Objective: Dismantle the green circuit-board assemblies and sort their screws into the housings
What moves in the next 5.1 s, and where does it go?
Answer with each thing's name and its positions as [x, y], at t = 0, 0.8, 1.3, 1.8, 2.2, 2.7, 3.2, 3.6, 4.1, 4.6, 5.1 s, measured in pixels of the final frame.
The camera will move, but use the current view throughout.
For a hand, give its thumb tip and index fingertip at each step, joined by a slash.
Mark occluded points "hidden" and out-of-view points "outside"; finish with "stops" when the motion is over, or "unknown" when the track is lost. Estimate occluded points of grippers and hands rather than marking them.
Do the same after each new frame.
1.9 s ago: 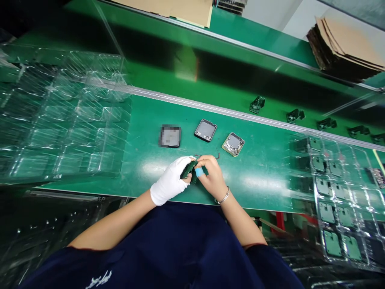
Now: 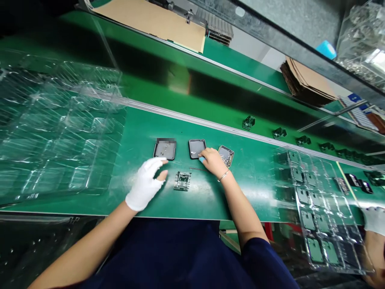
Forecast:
green circuit-board assembly: [183, 181] [183, 181] [185, 179] [180, 181] [183, 183] [183, 184] [183, 190] [183, 184] [178, 180] stops
black L-shaped hex key: [200, 169] [200, 169] [200, 169] [200, 169] [200, 169] [200, 169] [200, 169] [199, 168] [192, 175] [191, 175] [200, 169]
left hand: [168, 171]/[169, 162] [170, 172]/[173, 168] [185, 182]/[181, 192] [187, 190]/[183, 169] [185, 185]/[188, 174] [188, 188]/[188, 175] [182, 180]/[182, 183] [183, 195]/[180, 171] [176, 186]/[174, 171] [175, 187]/[175, 170] [180, 188]/[175, 171]
right hand: [203, 157]/[199, 156] [198, 150]/[195, 152] [186, 187]/[184, 187] [193, 183]/[192, 185] [194, 181]/[190, 182] [194, 180]/[189, 179] [192, 184]/[186, 183] [200, 171]/[195, 170] [194, 178]/[189, 178] [194, 180]/[188, 181] [193, 176]/[190, 174]

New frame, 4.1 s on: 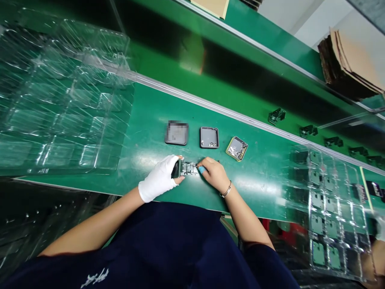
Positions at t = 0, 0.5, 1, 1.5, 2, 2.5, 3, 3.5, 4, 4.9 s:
green circuit-board assembly: [186, 169] [186, 169] [187, 168] [194, 172] [197, 176] [197, 176] [197, 176] [197, 176] [197, 176] [239, 124]
black L-shaped hex key: [200, 165] [199, 165] [210, 161] stops
left hand: [183, 175]/[183, 159] [183, 175]/[184, 159] [188, 178]/[184, 160] [192, 179]/[194, 161] [190, 174]/[191, 164] [202, 176]/[195, 184] [195, 170]/[198, 162] [194, 169]/[200, 165] [198, 166]/[198, 163] [173, 155]/[172, 152]
right hand: [202, 168]/[197, 168] [202, 171]/[196, 171] [202, 167]/[199, 164] [212, 165]/[208, 163] [238, 148]/[234, 147] [204, 180]/[198, 177] [206, 170]/[204, 171] [201, 170]/[200, 171] [202, 169]/[202, 164] [242, 121]/[245, 119]

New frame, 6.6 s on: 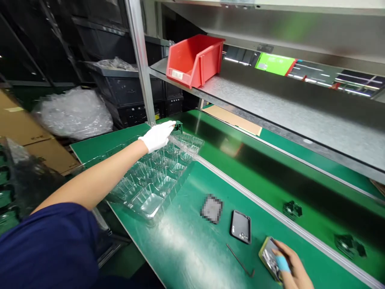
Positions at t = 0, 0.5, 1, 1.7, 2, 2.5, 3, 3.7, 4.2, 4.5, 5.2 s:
green circuit-board assembly: [177, 127] [243, 247] [226, 269] [226, 273] [226, 273] [226, 273] [226, 274] [224, 281] [225, 285] [227, 283] [221, 268]
left hand: [167, 137]/[175, 126] [209, 269]/[231, 254] [210, 202]/[210, 204] [215, 209]/[214, 211] [226, 227]/[222, 230] outside outside/[231, 260] [224, 288]/[228, 267] outside/[232, 275] [226, 277]/[234, 269] [220, 272]/[224, 254]
right hand: [277, 256]/[273, 244] [239, 262]/[249, 237] [219, 270]/[230, 252] [240, 280]/[239, 262] [241, 279]/[238, 259] outside [244, 287]/outside [234, 286]/[232, 287] [236, 286]/[232, 286] [237, 286]/[234, 285] [244, 245]/[239, 242]

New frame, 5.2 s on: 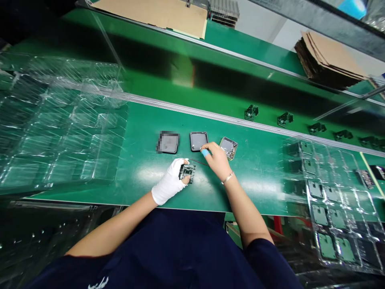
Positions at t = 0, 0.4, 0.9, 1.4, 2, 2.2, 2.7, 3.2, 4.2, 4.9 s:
left hand: [189, 175]/[188, 164] [181, 173]/[180, 160] [186, 172]/[182, 179] [189, 185]/[186, 176] [188, 179]/[191, 169] [188, 179]/[191, 169] [186, 182]/[190, 173] [191, 187]/[191, 169] [186, 189]/[184, 167] [178, 180]/[178, 163]
right hand: [203, 151]/[199, 151] [199, 144]/[194, 146] [186, 173]/[182, 175] [192, 181]/[191, 184] [197, 174]/[193, 175] [198, 175]/[193, 175] [200, 177]/[194, 177] [199, 176]/[194, 174] [203, 165]/[199, 164] [199, 173]/[193, 172]

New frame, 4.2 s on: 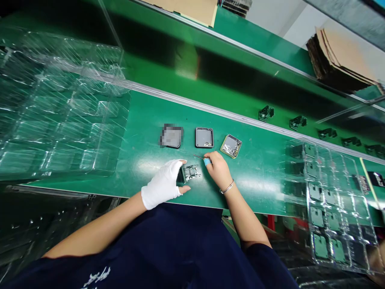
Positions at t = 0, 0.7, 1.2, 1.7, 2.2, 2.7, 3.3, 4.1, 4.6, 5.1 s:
black L-shaped hex key: [204, 157] [197, 163] [197, 165] [209, 163] stops
left hand: [188, 184]/[187, 162] [180, 175]/[181, 158] [181, 175]/[180, 158] [185, 183]/[182, 156] [191, 182]/[193, 165] [192, 183]/[193, 165] [199, 173]/[192, 181] [191, 168]/[196, 165] [193, 165]/[194, 161] [174, 153]/[175, 151]
right hand: [206, 161]/[202, 159] [201, 169]/[195, 168] [202, 173]/[194, 171] [193, 173]/[194, 174] [235, 147]/[229, 144] [234, 145]/[228, 143] [200, 171]/[193, 170] [197, 170]/[194, 170] [198, 168]/[198, 163] [193, 184]/[198, 166]

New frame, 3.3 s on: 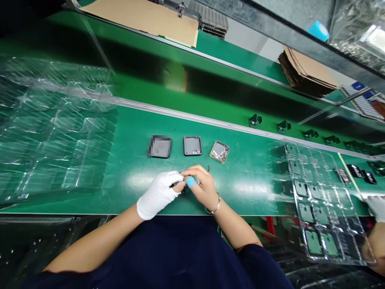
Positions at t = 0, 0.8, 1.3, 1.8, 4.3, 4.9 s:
green circuit-board assembly: [183, 184] [183, 184] [183, 184] [181, 184] [232, 112] [232, 112]
left hand: [187, 180]/[181, 189] [180, 176]/[185, 172] [183, 173]/[183, 169] [162, 163]/[164, 161] unknown
right hand: [187, 178]/[180, 177] [187, 177]/[184, 178] [188, 175]/[187, 171] [184, 192]/[187, 173] [183, 169]/[181, 158] [186, 188]/[178, 171]

